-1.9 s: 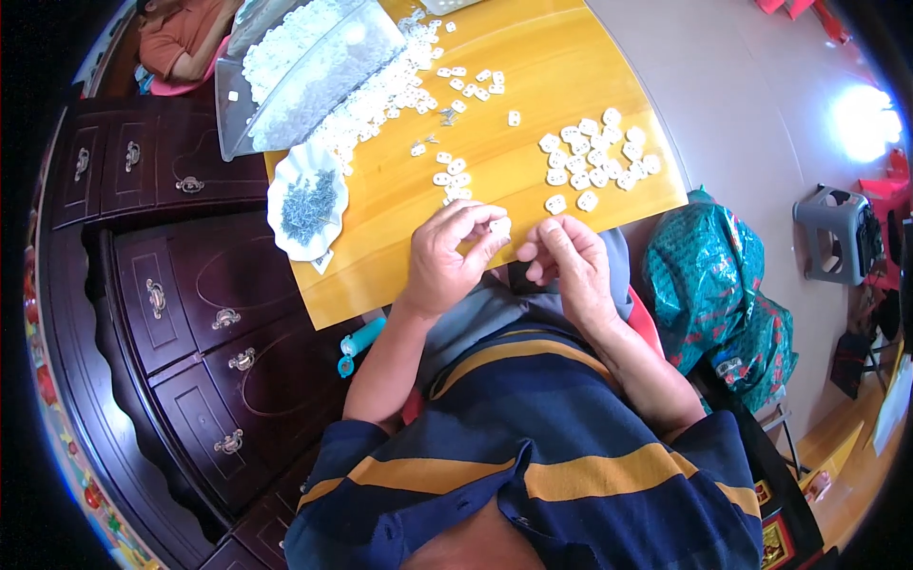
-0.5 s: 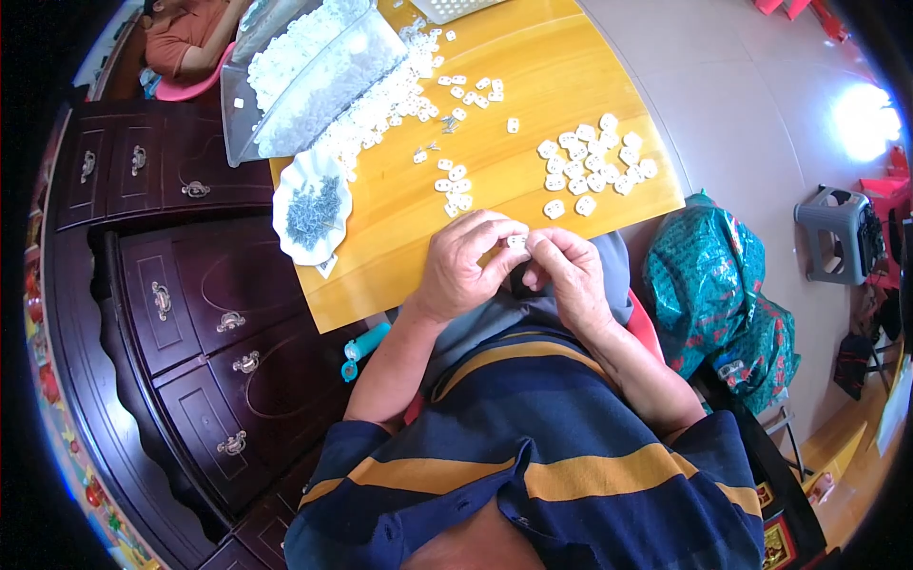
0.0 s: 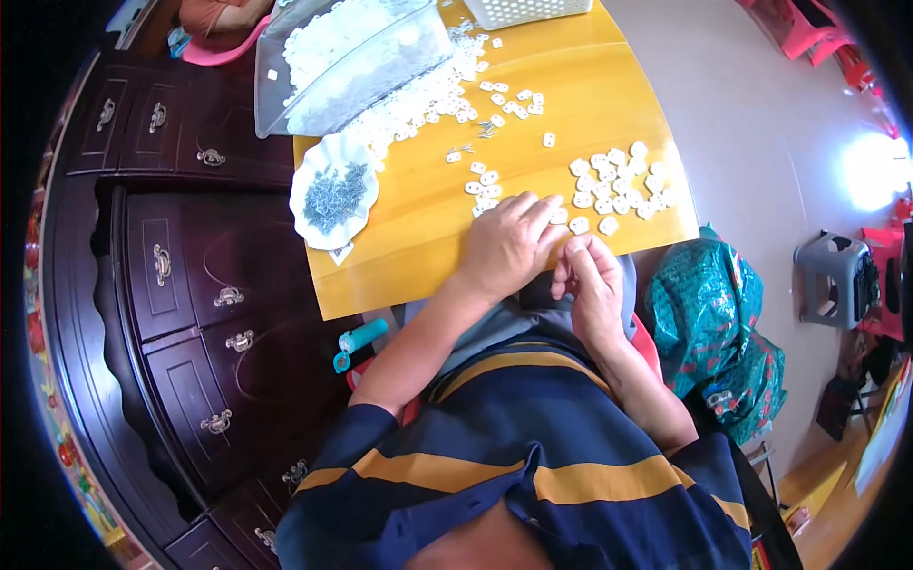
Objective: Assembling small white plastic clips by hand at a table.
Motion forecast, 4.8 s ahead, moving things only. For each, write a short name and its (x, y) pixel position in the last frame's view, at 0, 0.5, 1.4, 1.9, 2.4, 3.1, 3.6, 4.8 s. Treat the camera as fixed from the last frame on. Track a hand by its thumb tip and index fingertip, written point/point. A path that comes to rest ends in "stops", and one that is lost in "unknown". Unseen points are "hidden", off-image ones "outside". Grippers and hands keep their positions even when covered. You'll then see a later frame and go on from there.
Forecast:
small white plastic clip half: (493, 206) (493, 206) (493, 206) (493, 206) (489, 207) (496, 244) (510, 239) (512, 235)
left hand: (557, 226)/(554, 206) (457, 169)/(457, 162) (447, 159)/(444, 159) (433, 226)/(432, 217) (436, 232)/(436, 223) (485, 263)/(481, 258) (504, 255)/(503, 250) (497, 237)/(497, 237)
right hand: (575, 241)/(565, 256) (558, 252)/(551, 267) (550, 258)/(546, 270) (510, 229)/(505, 212) (502, 214)/(505, 204) (502, 243)/(506, 236) (519, 233)/(519, 232) (518, 236)/(520, 237)

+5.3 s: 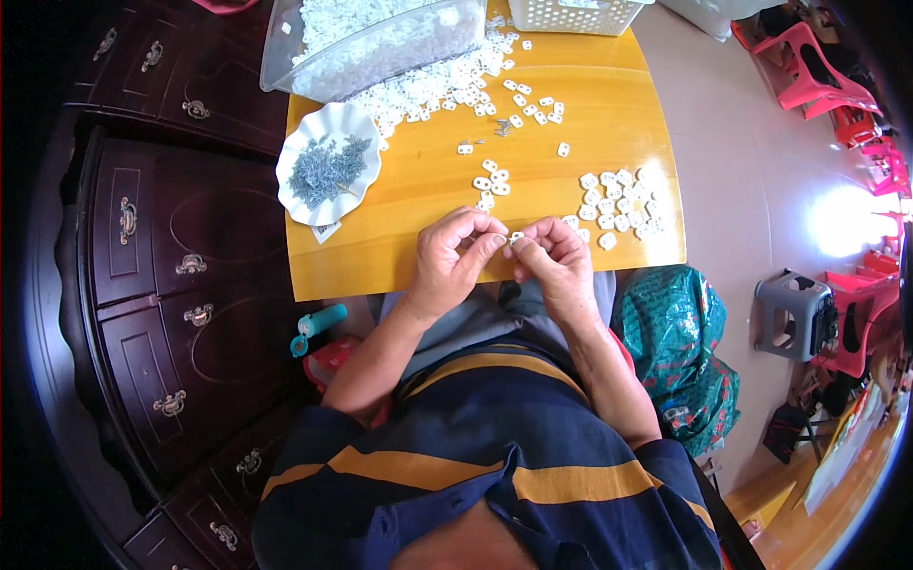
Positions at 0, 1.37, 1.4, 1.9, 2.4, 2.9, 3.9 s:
small white plastic clip half: (516, 237) (524, 234) (525, 233) (510, 237) (531, 220) (534, 222) (556, 215)
small white plastic clip half: (482, 182) (482, 182) (482, 182) (489, 204) (496, 229) (517, 248) (554, 284)
left hand: (500, 235)/(500, 234) (475, 197)/(475, 182) (473, 194)/(474, 179) (465, 188)/(469, 182) (481, 226)/(485, 226) (545, 288)/(550, 278) (544, 292)/(555, 271)
right hand: (519, 239)/(520, 240) (527, 237)/(526, 237) (527, 236)/(526, 237) (511, 240)/(510, 240) (530, 223)/(525, 226) (541, 222)/(533, 223) (563, 218)/(557, 218)

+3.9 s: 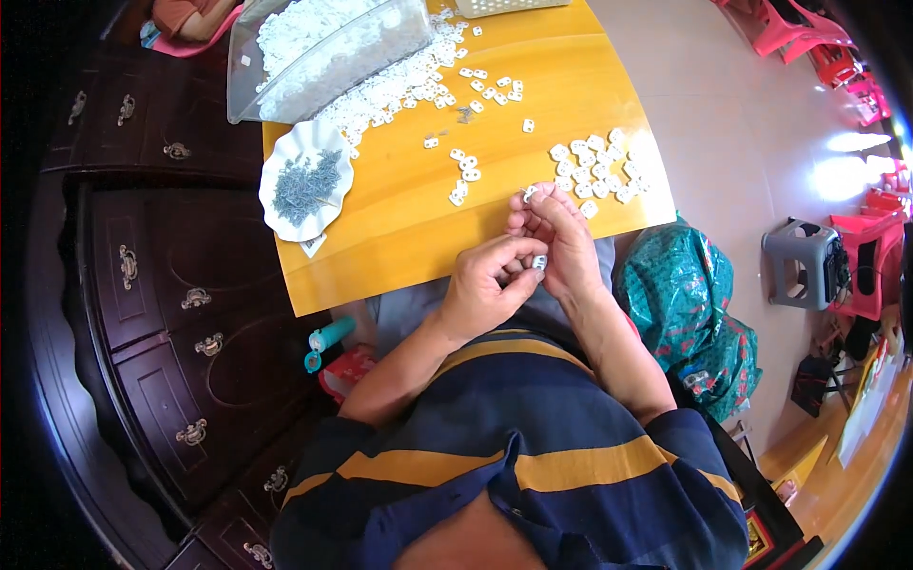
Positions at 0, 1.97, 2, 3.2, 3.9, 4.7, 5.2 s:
small white plastic clip half: (529, 192) (501, 207) (503, 205) (506, 216) (504, 219) (493, 226) (493, 225)
small white plastic clip half: (539, 262) hidden hidden (478, 220) (484, 220) stops
left hand: (532, 272)/(539, 249) (522, 267)/(519, 263) (523, 265)/(520, 262) (484, 234)/(478, 206) (484, 234)/(485, 206) (486, 235)/(491, 213) (502, 242)/(497, 201)
right hand: (538, 195)/(533, 196) (514, 208)/(509, 208) (515, 207)/(511, 206) (513, 217)/(510, 218) (509, 222)/(506, 222) (500, 224)/(492, 227) (504, 218)/(494, 227)

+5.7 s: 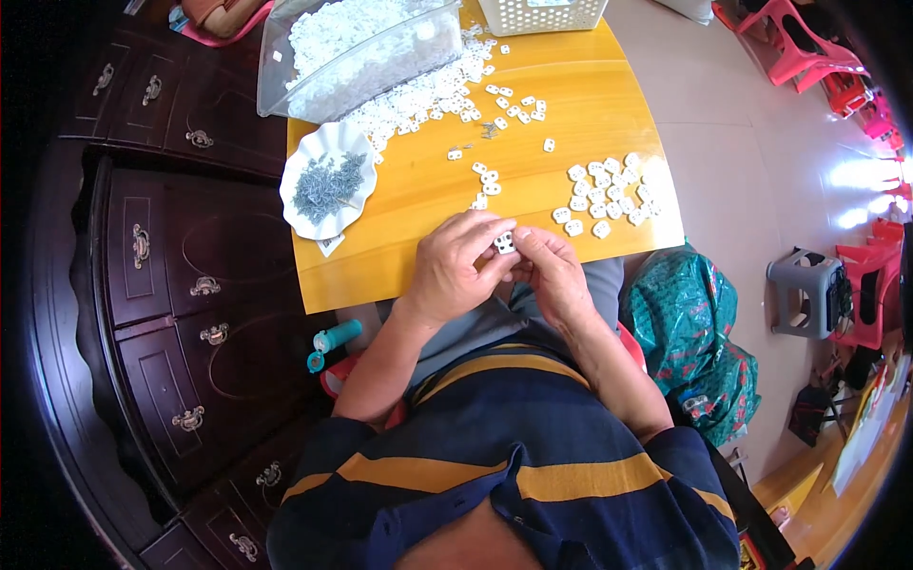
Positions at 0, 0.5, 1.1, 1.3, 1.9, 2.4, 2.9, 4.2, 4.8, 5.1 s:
small white plastic clip half: (506, 244) (504, 244) (531, 229) (564, 214) (558, 225) (558, 225) (558, 225) hidden hidden hidden
small white plastic clip half: (504, 242) (501, 242) (528, 228) (562, 212) (558, 225) (558, 225) (558, 225) hidden hidden hidden
left hand: (512, 256)/(510, 227) (509, 251)/(509, 228) (481, 235)/(479, 215) (444, 196)/(442, 187) (468, 145)/(462, 148) (493, 208)/(485, 206) (498, 249)/(494, 242) (461, 242)/(461, 248) stops
right hand: (521, 231)/(501, 242) (518, 233)/(502, 252) (540, 221)/(536, 233) (572, 206)/(571, 215) (584, 202)/(589, 208) (569, 211)/(572, 211) (514, 240)/(512, 259) (524, 188)/(526, 183) (492, 220)/(492, 214) (493, 222)/(494, 214)

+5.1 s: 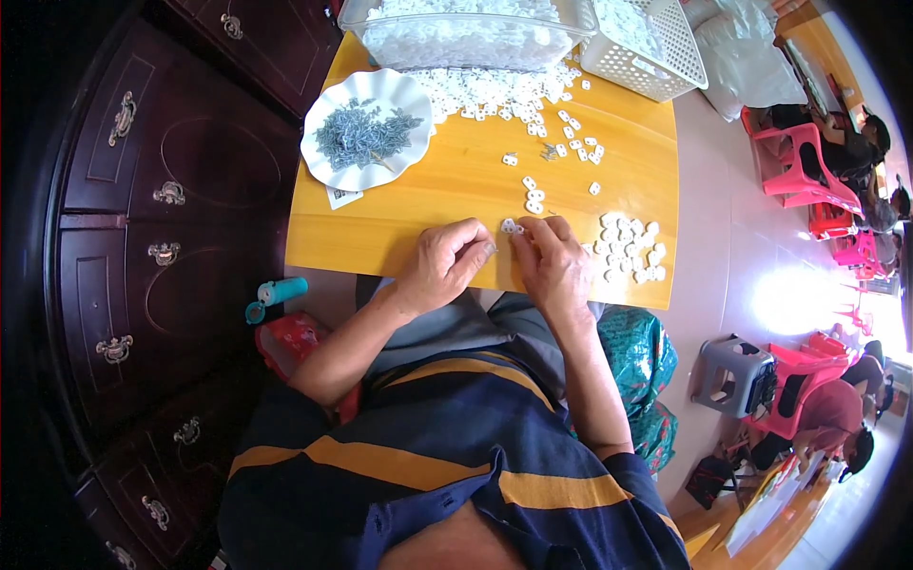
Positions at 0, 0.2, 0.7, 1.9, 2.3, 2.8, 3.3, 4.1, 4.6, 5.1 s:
small white plastic clip half: (518, 228) (517, 229) hidden (543, 265) (539, 264) (533, 266) (532, 267) (551, 259) (558, 257) (584, 252)
small white plastic clip half: (534, 207) (534, 207) (534, 207) (534, 207) (534, 207) (534, 207) (534, 207) (534, 207) (546, 250) (559, 296)
small metal pin: (494, 245) (494, 243) (501, 255) (527, 257) (530, 263) (525, 265) (525, 265) (539, 255) (547, 254) (575, 248)
left hand: (491, 246)/(485, 248) (491, 246)/(485, 249) (499, 254)/(493, 256) (520, 257)/(516, 255) (525, 258)/(523, 258) (522, 261)/(521, 260) (521, 262)/(521, 260) (525, 250)/(529, 241) (527, 219)/(533, 204) (543, 299)/(547, 292)
right hand: (522, 237)/(526, 230) (522, 235)/(528, 229) (524, 249)/(534, 248) (542, 271)/(540, 260) (537, 271)/(537, 262) (530, 272)/(532, 262) (528, 272)/(529, 267) (548, 262)/(548, 256) (558, 260)/(555, 255) (581, 256)/(580, 250)

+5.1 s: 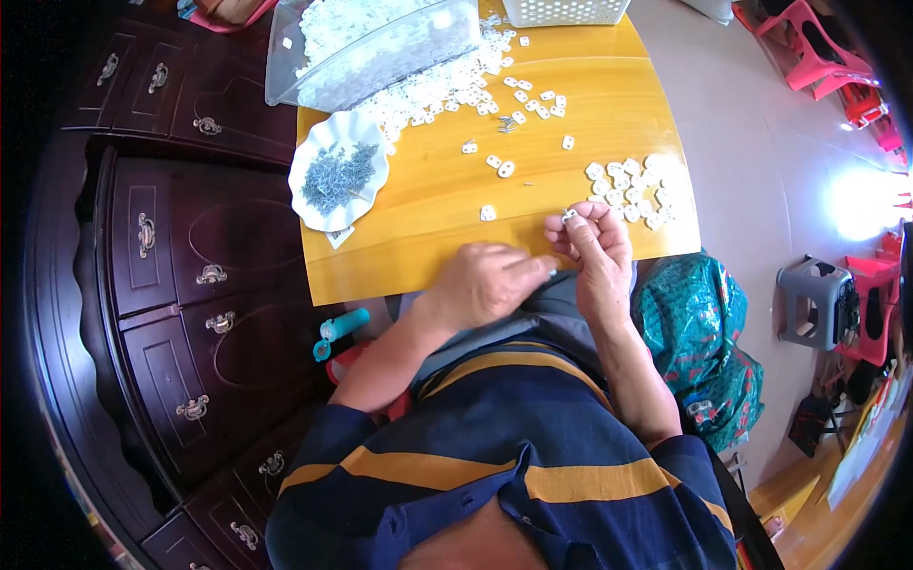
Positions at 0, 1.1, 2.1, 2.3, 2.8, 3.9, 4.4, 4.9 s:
small white plastic clip half: (569, 215) (535, 234) stops
small white plastic clip half: (552, 271) (513, 229) (518, 228) (517, 228) (519, 230) stops
small metal pin: (562, 214) (527, 234) (527, 235) stops
left hand: (541, 277)/(543, 268) (512, 235)/(517, 215) (514, 231)/(521, 217) (512, 233)/(521, 220) (514, 235)/(522, 222) stops
right hand: (571, 219)/(568, 213) (538, 237)/(538, 230) (538, 237)/(534, 231) (538, 238)/(534, 232) stops

